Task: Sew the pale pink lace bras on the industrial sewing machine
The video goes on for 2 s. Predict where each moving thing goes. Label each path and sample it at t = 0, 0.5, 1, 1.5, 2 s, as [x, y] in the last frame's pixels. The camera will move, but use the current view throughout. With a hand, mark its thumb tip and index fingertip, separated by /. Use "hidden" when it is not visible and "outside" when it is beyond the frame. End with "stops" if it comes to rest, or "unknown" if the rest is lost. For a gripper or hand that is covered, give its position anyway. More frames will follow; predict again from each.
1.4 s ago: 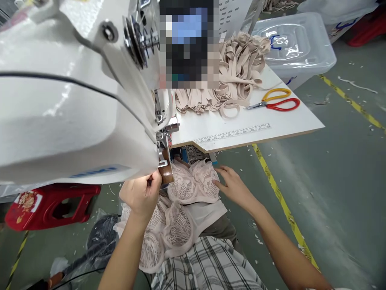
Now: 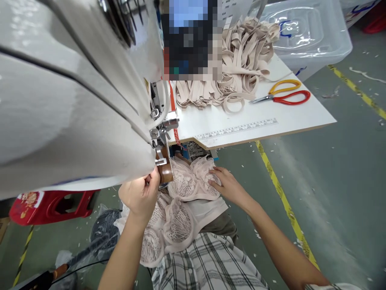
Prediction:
left hand: [152, 167]/[150, 189] [154, 167]/[148, 191] [154, 166]/[147, 177] [154, 171]/[146, 187] [146, 201]/[147, 196]
right hand: [210, 180]/[209, 173] [210, 180]/[209, 173] [165, 164]/[151, 161] [157, 160]/[162, 170] [181, 149]/[179, 153]

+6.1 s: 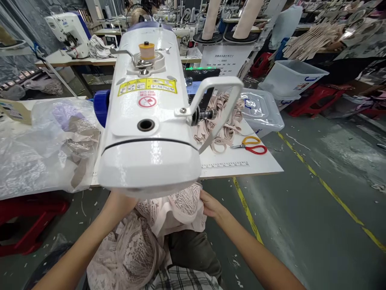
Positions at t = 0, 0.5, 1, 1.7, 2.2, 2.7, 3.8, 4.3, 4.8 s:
pale pink lace bra: [169, 211] [182, 275] [167, 220] [169, 215] [170, 213] [184, 210] stops
pale pink lace bra: hidden hidden hidden hidden hidden hidden [174, 280] [186, 262] [170, 222]
left hand: [137, 180]/[137, 189] [191, 264]/[185, 233] [151, 190]/[148, 198] [144, 213]/[137, 199] [157, 234]/[156, 217] [164, 235]/[170, 218] [153, 242]/[157, 249] [179, 239]/[164, 251] [154, 196]/[148, 208]
right hand: [193, 193]/[183, 188] [181, 254]/[178, 259] [166, 192]/[178, 200] [179, 193]/[188, 202] [189, 200]/[188, 204] [224, 201]/[227, 203] outside [202, 263]/[201, 239] [170, 195]/[189, 204]

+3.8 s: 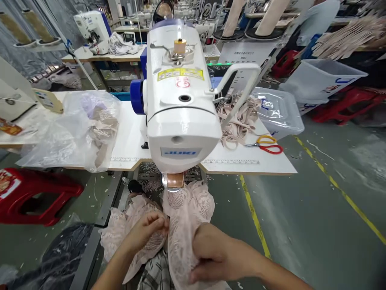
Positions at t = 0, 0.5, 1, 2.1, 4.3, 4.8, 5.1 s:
pale pink lace bra: [183, 246] [193, 236] [181, 201] [179, 200] hidden [200, 195] [191, 198]
left hand: [164, 217]/[167, 224] [188, 216]/[174, 225] [168, 178]/[162, 188] [159, 178]/[154, 191] unknown
right hand: [194, 287]/[211, 271] [208, 238]/[207, 221] [182, 178]/[199, 188] [196, 205]/[195, 211] unknown

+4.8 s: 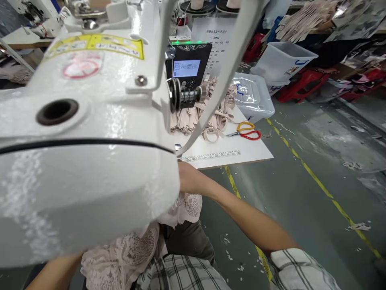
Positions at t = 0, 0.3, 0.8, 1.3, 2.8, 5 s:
pale pink lace bra: [181, 211] [172, 213] [164, 208] [178, 279] [163, 216] [187, 207]
right hand: [158, 191]/[165, 184] [166, 184]/[163, 168] [187, 189]/[178, 180] [164, 255]/[165, 262] [172, 192]/[182, 199] unknown

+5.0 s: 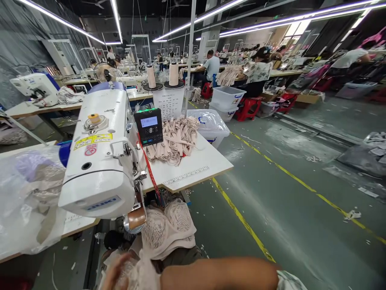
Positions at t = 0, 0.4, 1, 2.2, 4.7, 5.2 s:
pale pink lace bra: hidden [172, 269] [143, 241] [148, 241] hidden [153, 230]

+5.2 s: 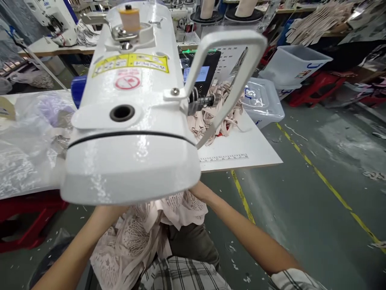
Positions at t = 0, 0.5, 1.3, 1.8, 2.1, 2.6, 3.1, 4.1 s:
pale pink lace bra: [176, 209] [174, 203] [164, 218] [165, 215] [166, 214] [169, 209] [180, 208] [172, 217]
left hand: [131, 181]/[125, 194] [133, 185]/[132, 191] [147, 191]/[145, 201] [144, 188]/[141, 198] [147, 219]/[135, 196] [150, 230]/[149, 213] [162, 229]/[166, 212] [147, 244]/[145, 254]
right hand: [178, 180]/[172, 170] [192, 186]/[185, 182] [164, 190]/[177, 200] [165, 188]/[177, 194] [176, 191]/[190, 199] [184, 197]/[186, 203] [222, 192]/[226, 197] unknown

